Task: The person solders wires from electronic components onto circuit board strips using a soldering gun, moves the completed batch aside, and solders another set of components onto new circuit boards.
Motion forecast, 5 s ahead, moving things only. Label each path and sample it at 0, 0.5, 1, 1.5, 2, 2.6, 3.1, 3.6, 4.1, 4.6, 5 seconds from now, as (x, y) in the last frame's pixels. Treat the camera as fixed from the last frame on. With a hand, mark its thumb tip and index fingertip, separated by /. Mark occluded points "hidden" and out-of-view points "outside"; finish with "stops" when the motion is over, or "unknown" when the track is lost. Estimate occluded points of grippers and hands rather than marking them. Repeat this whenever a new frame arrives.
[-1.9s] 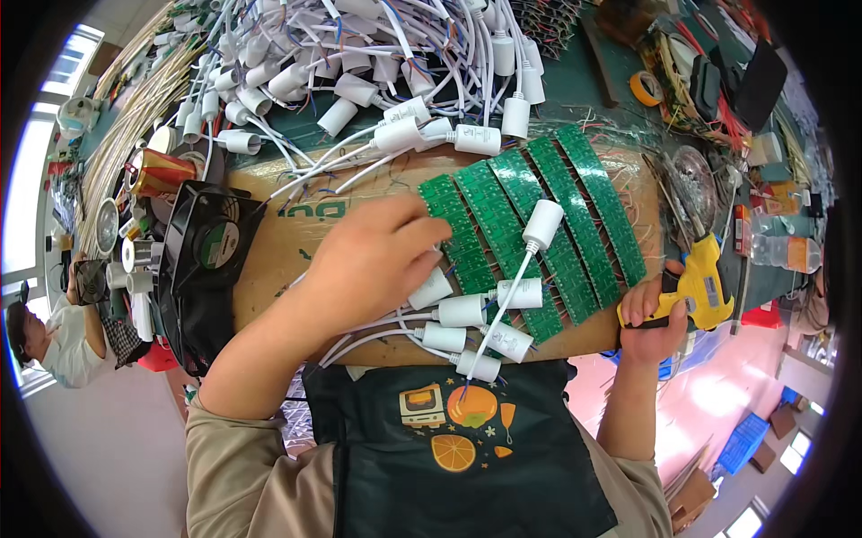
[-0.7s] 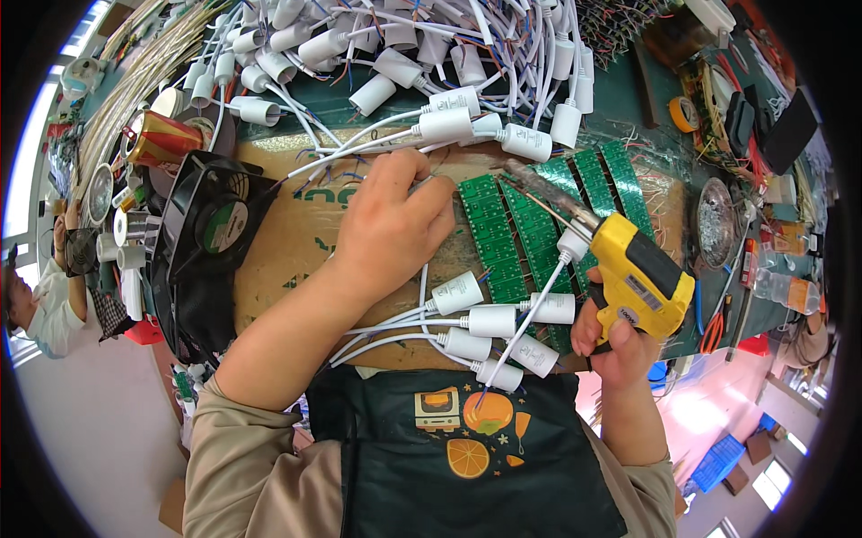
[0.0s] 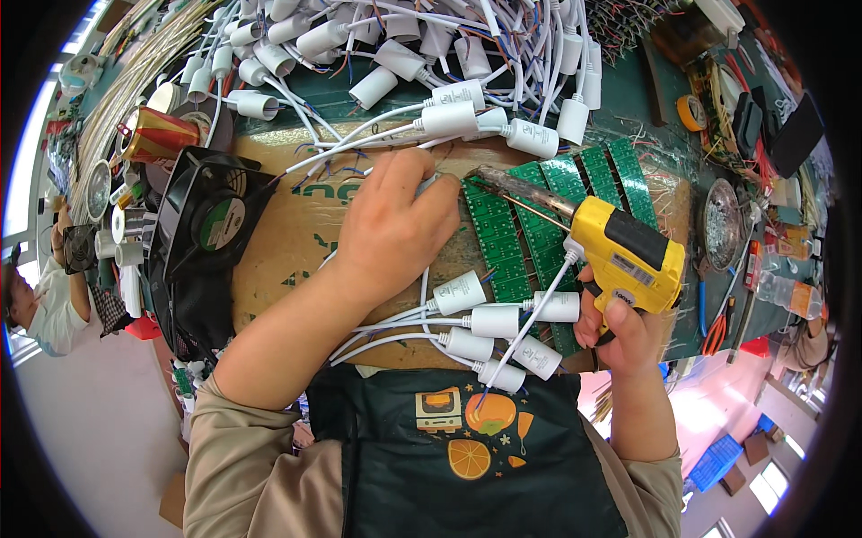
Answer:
yellow soldering gun: (621, 252) (619, 250) (625, 254) (622, 258) (617, 256) (635, 259) (670, 265) (676, 271) (671, 270) (667, 268) (651, 272)
white lamp socket with cable: (426, 184) (425, 185) (425, 185) (425, 185) (425, 187) (426, 186) (423, 166) stops
white lamp socket with cable: (459, 293) (459, 293) (459, 293) (459, 293) (459, 293) (459, 293) (459, 293) (459, 293) (465, 291) (446, 240) (419, 203)
right hand: (610, 308)/(586, 262) (603, 305)/(584, 270) (612, 308)/(584, 257) (613, 315)/(587, 261) (603, 312)/(585, 271) (621, 315)/(587, 262) (656, 317)/(619, 262) (661, 321)/(624, 263) (660, 320)/(622, 263) (653, 319)/(617, 263) (638, 326)/(601, 270)

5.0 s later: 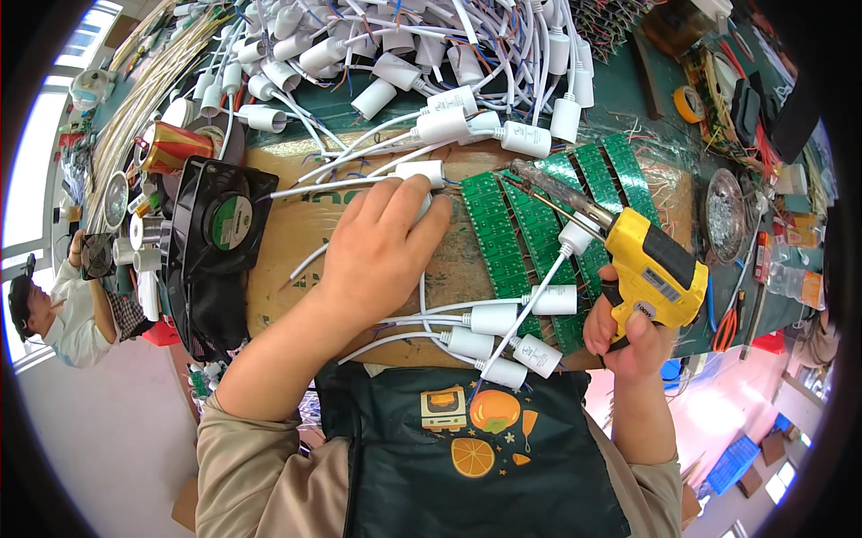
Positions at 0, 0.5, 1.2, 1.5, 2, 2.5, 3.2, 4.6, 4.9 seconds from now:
yellow soldering gun: (651, 264) (634, 274) (618, 274) (621, 277) (624, 284) (622, 285) (652, 285) (708, 284) (682, 283)
white lamp socket with cable: (579, 233) (579, 233) (579, 233) (579, 233) (579, 233) (579, 233) (579, 233) (483, 219) (448, 260)
left hand: (424, 231)/(443, 202) (437, 231)/(460, 204) (434, 233)/(454, 206) (436, 232)/(456, 206) (437, 233)/(457, 207) (440, 236)/(454, 207) (442, 236)/(454, 207) (460, 239)/(502, 189) (444, 275)/(457, 240)
right hand: (637, 319)/(602, 265) (622, 329)/(599, 268) (599, 329)/(586, 275) (604, 333)/(589, 274) (609, 336)/(591, 283) (601, 338)/(588, 297) (632, 338)/(603, 281) (688, 326)/(655, 271) (664, 333)/(626, 272)

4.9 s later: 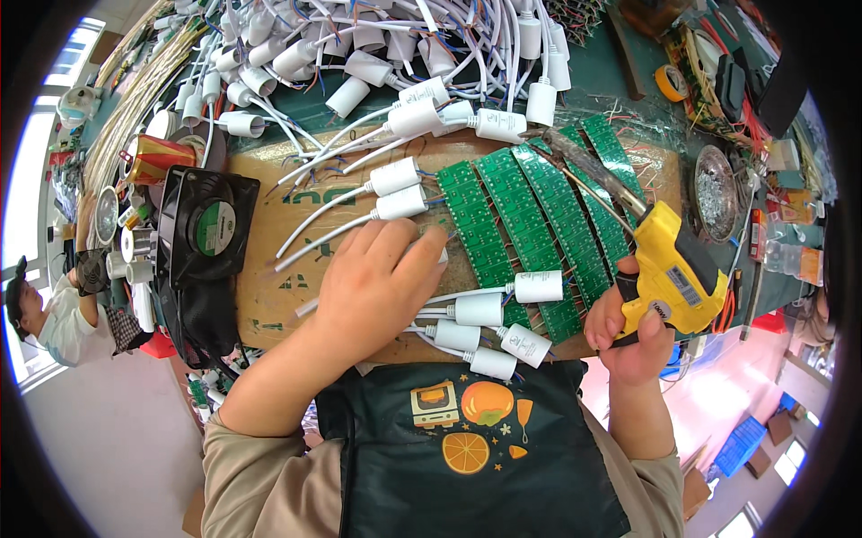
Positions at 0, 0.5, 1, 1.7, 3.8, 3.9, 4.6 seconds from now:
yellow soldering gun: (675, 264) (642, 277) (615, 291) (613, 290) (609, 315) (609, 316) (619, 311)
white lamp socket with cable: (431, 253) (419, 231) (425, 228) stops
left hand: (429, 268)/(440, 232) (423, 250)/(446, 222) (427, 252)/(447, 221) stops
right hand: (658, 316)/(616, 256) (621, 331)/(592, 271) (591, 349)/(575, 292) (593, 346)/(578, 300) (590, 369)/(566, 311) (589, 368)/(565, 312) (597, 361)/(573, 305)

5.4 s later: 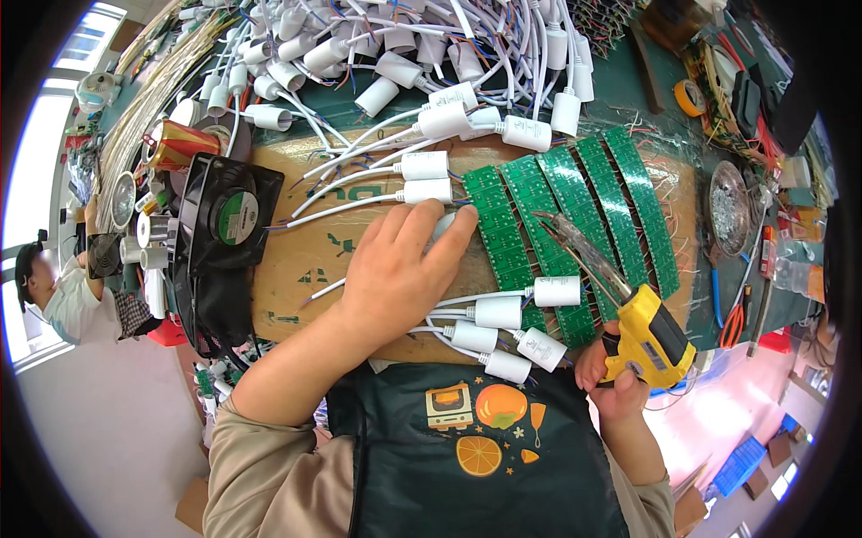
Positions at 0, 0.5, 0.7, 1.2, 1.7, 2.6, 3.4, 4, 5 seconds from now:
yellow soldering gun: (651, 335) (652, 334) (656, 334) (674, 331) (672, 327) (615, 343) (620, 340) (622, 347) (617, 341)
white lamp socket with cable: (443, 225) (465, 194) stops
white lamp socket with cable: (556, 292) (556, 292) (556, 292) (569, 297) (417, 240) (448, 249) stops
left hand: (445, 246)/(466, 216) (436, 222)/(462, 192) (434, 197)/(454, 177) (545, 315)/(573, 276) (423, 259)/(459, 222) (446, 265)/(469, 244) (449, 265)/(468, 246) (449, 265)/(468, 246) (456, 263)/(467, 247)
right hand: (628, 380)/(604, 318) (630, 378)/(605, 314) (634, 377)/(609, 312) (649, 371)/(625, 310) (650, 371)/(624, 308) (575, 394)/(573, 340) (590, 389)/(574, 334) (593, 396)/(578, 336) (589, 389)/(576, 343)

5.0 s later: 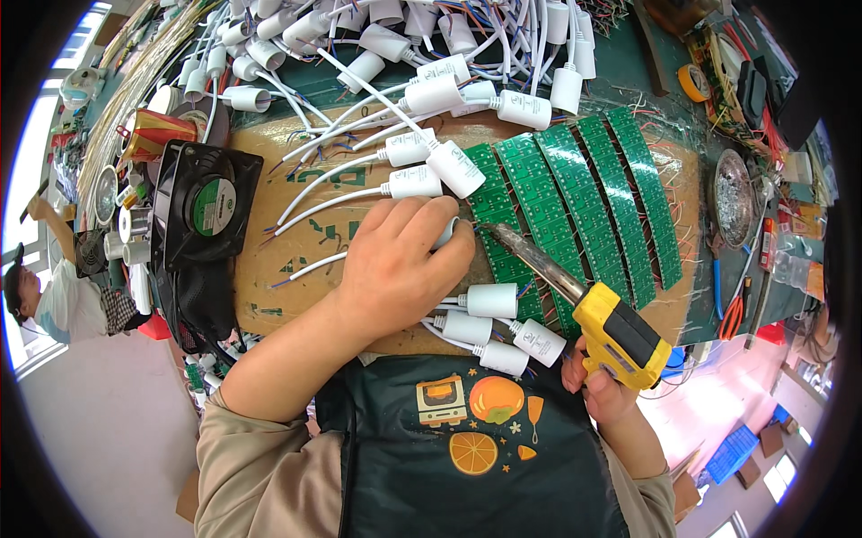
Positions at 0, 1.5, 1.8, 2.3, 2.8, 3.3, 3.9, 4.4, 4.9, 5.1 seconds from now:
yellow soldering gun: (618, 332) (640, 332) (643, 329) (647, 327) (644, 328) (623, 349) stops
white lamp socket with cable: (444, 233) (438, 210) stops
white lamp socket with cable: (493, 301) (493, 301) (497, 305) (438, 278) (453, 252) stops
left hand: (449, 249)/(461, 232) (431, 235)/(435, 215) (493, 336)/(513, 292) (455, 295)/(470, 252) (448, 276)/(469, 253) (452, 266)/(468, 247) (454, 266)/(470, 245) (452, 269)/(470, 245) (454, 274)/(474, 247) (455, 283)/(470, 251)
right hand: (589, 383)/(574, 332) (617, 382)/(590, 312) (616, 379)/(591, 310) (625, 376)/(598, 309) (622, 379)/(594, 309) (596, 399)/(577, 335) (586, 396)/(574, 351) (600, 400)/(582, 341) (600, 399)/(581, 345) (598, 399)/(580, 350)

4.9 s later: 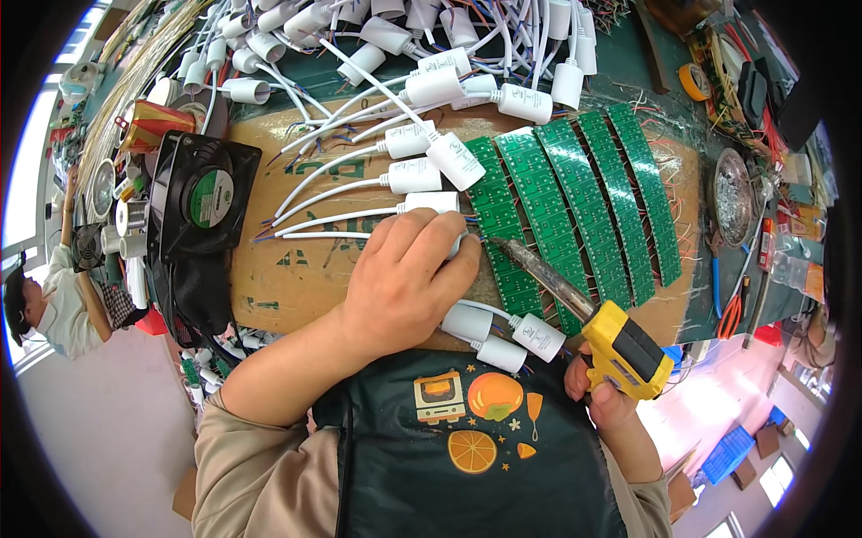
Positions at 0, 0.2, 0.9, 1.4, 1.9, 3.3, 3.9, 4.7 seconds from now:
yellow soldering gun: (624, 347) (622, 347) (653, 342) (654, 333) (652, 333) (664, 330) (659, 333) (625, 365)
white lamp socket with cable: (455, 243) (454, 245) (456, 246) (445, 247) (478, 213) (470, 213) stops
white lamp socket with cable: (539, 338) (539, 338) (539, 338) (539, 338) (539, 338) (409, 299) (446, 261) (451, 257)
left hand: (452, 268)/(473, 241) (453, 277)/(468, 245) (452, 271)/(473, 246) (436, 260)/(463, 229) (455, 251)/(479, 224) (409, 311)/(450, 298) (461, 278)/(476, 258) (467, 272)/(473, 254)
right hand: (599, 396)/(580, 342) (596, 396)/(579, 346) (622, 389)/(602, 319) (629, 381)/(608, 306) (625, 380)/(605, 308) (634, 377)/(613, 302) (633, 380)/(610, 308) (595, 409)/(579, 377)

